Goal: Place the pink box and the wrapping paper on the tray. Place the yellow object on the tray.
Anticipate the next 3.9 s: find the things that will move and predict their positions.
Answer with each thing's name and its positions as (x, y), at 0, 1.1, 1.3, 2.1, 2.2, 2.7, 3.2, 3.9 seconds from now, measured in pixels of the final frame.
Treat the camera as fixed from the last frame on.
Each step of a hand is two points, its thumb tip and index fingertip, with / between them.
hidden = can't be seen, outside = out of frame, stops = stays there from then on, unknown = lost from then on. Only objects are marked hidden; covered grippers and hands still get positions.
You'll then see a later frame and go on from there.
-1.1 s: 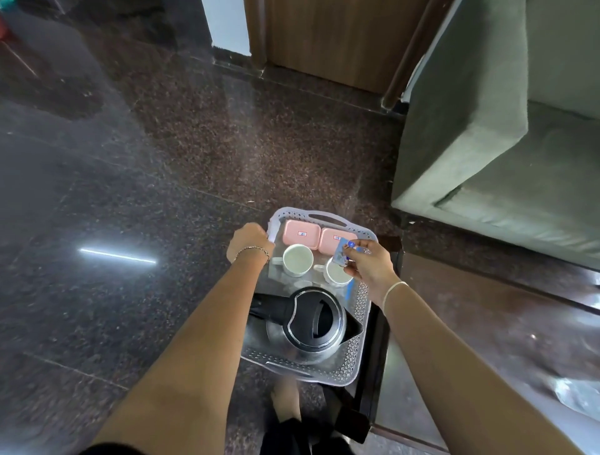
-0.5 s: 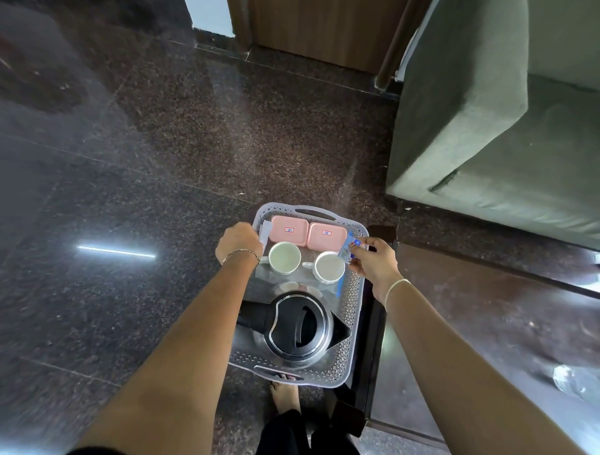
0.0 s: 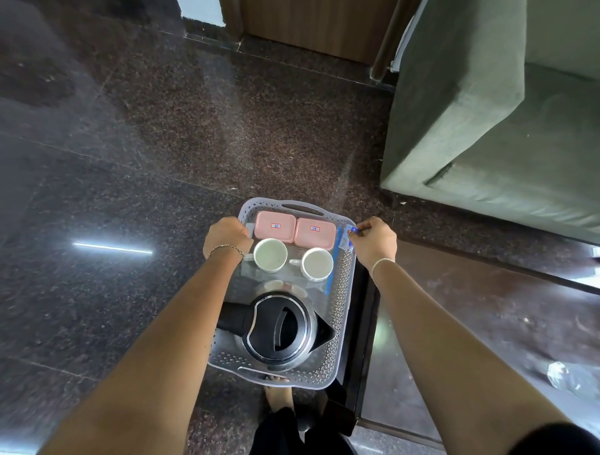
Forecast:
white paper packet: (247, 232) (244, 245) stops
left hand: (249, 236)/(247, 232) (347, 233)/(357, 240) (436, 297)/(457, 306) outside outside outside outside outside
right hand: (352, 232)/(355, 231) (420, 279)/(410, 277) (500, 332)/(494, 333) outside outside outside outside outside

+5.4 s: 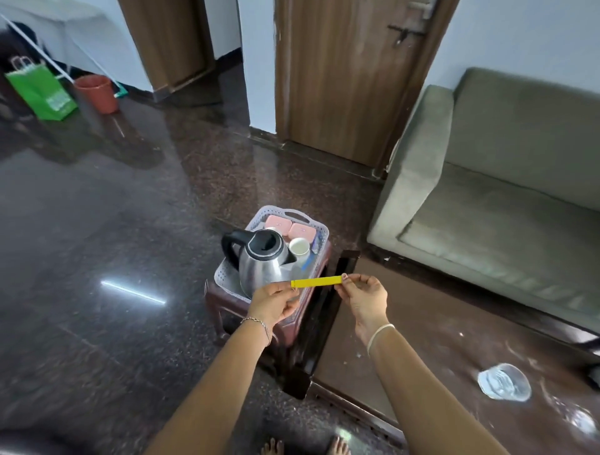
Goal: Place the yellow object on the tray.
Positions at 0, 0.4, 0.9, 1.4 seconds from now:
yellow stick packet: (316, 281) (321, 258) (308, 260) (309, 262)
left hand: (298, 295)/(297, 289) (315, 280)/(314, 274) (316, 269)/(311, 268) (311, 270)/(314, 270)
right hand: (344, 277)/(350, 280) (339, 251)/(341, 247) (317, 249)/(317, 248) (315, 246)/(315, 247)

